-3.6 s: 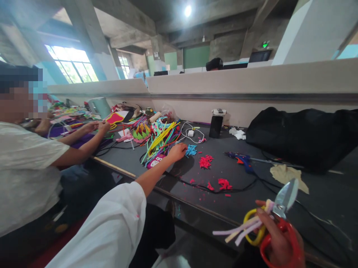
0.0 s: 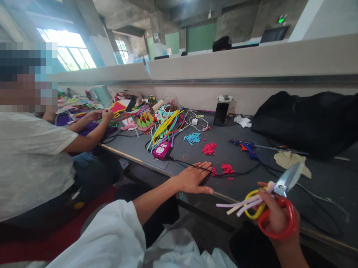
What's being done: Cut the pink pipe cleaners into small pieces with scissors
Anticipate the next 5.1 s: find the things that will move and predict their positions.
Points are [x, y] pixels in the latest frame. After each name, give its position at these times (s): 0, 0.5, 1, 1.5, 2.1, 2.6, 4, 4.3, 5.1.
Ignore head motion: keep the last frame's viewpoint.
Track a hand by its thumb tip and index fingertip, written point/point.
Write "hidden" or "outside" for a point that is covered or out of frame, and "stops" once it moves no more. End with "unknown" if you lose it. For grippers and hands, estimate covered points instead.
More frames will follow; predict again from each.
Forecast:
scissors with red and yellow handles: [279, 194] [280, 194] [280, 195] [280, 195] [279, 195] [279, 195] [277, 192] [276, 193] [225, 162]
bunch of pale pink pipe cleaners: [247, 203] [247, 203] [247, 203] [248, 204] [248, 204] [247, 204] [246, 204] [247, 204] [206, 174]
left hand: [213, 195]/[214, 169] [211, 222]/[217, 187] [191, 184]/[195, 178] [184, 158]/[187, 157] [182, 169]/[185, 168] [179, 154]/[182, 150] [171, 128]/[169, 128] [168, 118]/[166, 120] [170, 128]/[169, 128]

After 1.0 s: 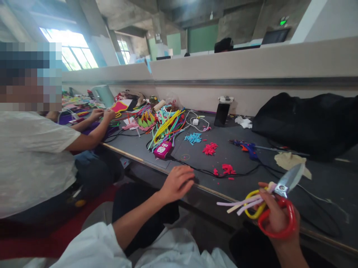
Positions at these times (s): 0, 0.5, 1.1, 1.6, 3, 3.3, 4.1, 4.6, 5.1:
scissors with red and yellow handles: [280, 194] [280, 195] [279, 195] [279, 194] [277, 192] [276, 193] [225, 162] [204, 151] [194, 139]
bunch of pale pink pipe cleaners: [247, 203] [248, 203] [248, 203] [247, 203] [246, 204] [247, 203] [206, 174] [188, 160] [186, 159]
left hand: [192, 183]/[196, 177] [185, 157]/[187, 157] [183, 168]/[185, 167] [180, 154]/[183, 150] [172, 128]/[170, 128] [169, 118]/[167, 119] [171, 128]/[170, 128] [175, 131]/[172, 134] [178, 133]/[176, 136]

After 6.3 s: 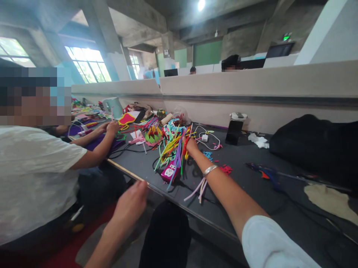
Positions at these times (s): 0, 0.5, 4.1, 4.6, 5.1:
scissors with red and yellow handles: [187, 145] [201, 157] hidden [288, 199] [283, 199]
small hot pink pipe cleaner piece: hidden hidden [236, 206] [239, 198] [239, 190]
left hand: [148, 190]/[149, 192] [179, 164]/[177, 167] [234, 202]/[238, 205] [239, 200]/[240, 201] [247, 191]/[241, 190]
right hand: [181, 138]/[184, 137] [196, 148]/[193, 153] unknown

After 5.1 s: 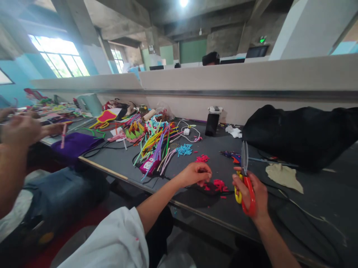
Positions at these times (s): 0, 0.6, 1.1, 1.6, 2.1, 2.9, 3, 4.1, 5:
scissors with red and yellow handles: [244, 179] [227, 178] [218, 180] [218, 181] [218, 181] [219, 182] [219, 182] [221, 194] outside
small hot pink pipe cleaner piece: [209, 176] [200, 152] [199, 154] [200, 155] [199, 154] [199, 155] [199, 155] [197, 167] [199, 222]
left hand: [214, 175]/[211, 176] [204, 156]/[203, 153] [202, 158]/[201, 157] [202, 159]/[201, 159] [201, 158]/[200, 159] [201, 159]/[200, 159] [201, 159]/[200, 159] [198, 167]/[195, 166] outside
right hand: [235, 175]/[235, 169] [225, 178]/[227, 167] [225, 185]/[217, 171] [225, 185]/[217, 172] [225, 188]/[216, 172] [224, 187]/[217, 174] [224, 187]/[217, 174] [225, 196]/[217, 182] outside/[214, 253]

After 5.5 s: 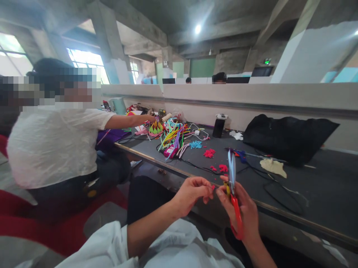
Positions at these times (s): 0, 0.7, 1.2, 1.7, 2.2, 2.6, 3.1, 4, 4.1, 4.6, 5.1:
scissors with red and yellow handles: [233, 192] [226, 208] [227, 211] [227, 212] [233, 209] [236, 198] [233, 202] [218, 200] [219, 201] [219, 203] [219, 210]
small hot pink pipe cleaner piece: [213, 187] [214, 175] [215, 178] [215, 179] [217, 183] hidden hidden [210, 170] [210, 170] [209, 172] [211, 178]
left hand: [213, 190]/[213, 190] [215, 179]/[213, 178] [216, 181]/[214, 181] [216, 183]/[214, 182] [215, 186]/[215, 187] [217, 197]/[218, 198] [218, 200]/[217, 201] [210, 173]/[210, 175] [211, 173]/[210, 175] [210, 175]/[210, 176] [211, 180]/[210, 181]
right hand: [221, 191]/[222, 180] [226, 211]/[222, 197] [227, 215]/[224, 201] [229, 217]/[224, 201] [224, 205]/[227, 197] [224, 197]/[227, 190] [224, 199]/[226, 188] [215, 200]/[217, 191] [216, 201]/[217, 192] [216, 205]/[217, 194] [218, 211]/[218, 200]

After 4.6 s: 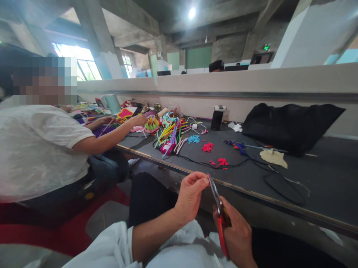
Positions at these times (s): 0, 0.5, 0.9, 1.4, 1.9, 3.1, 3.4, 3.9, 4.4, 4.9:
scissors with red and yellow handles: [220, 208] [221, 218] [222, 228] [214, 226] [216, 226] [226, 216] [226, 217] [228, 217] [224, 213] [225, 216]
small hot pink pipe cleaner piece: [208, 176] [210, 184] [209, 174] [207, 149] hidden hidden hidden hidden hidden hidden
left hand: [209, 180]/[209, 181] [211, 187]/[209, 188] [207, 176]/[207, 178] [208, 152]/[208, 153] [211, 166]/[211, 166] [220, 186]/[217, 186] [221, 187]/[217, 187] [224, 187]/[220, 186] [219, 184]/[215, 184] [219, 185]/[216, 185]
right hand: [218, 211]/[218, 198] [219, 219]/[220, 206] [221, 226]/[219, 216] [212, 227]/[211, 218] [211, 227]/[211, 218] [222, 215]/[224, 202] [223, 217]/[224, 204] [223, 218]/[225, 205] [220, 213]/[221, 202] [221, 216]/[222, 205]

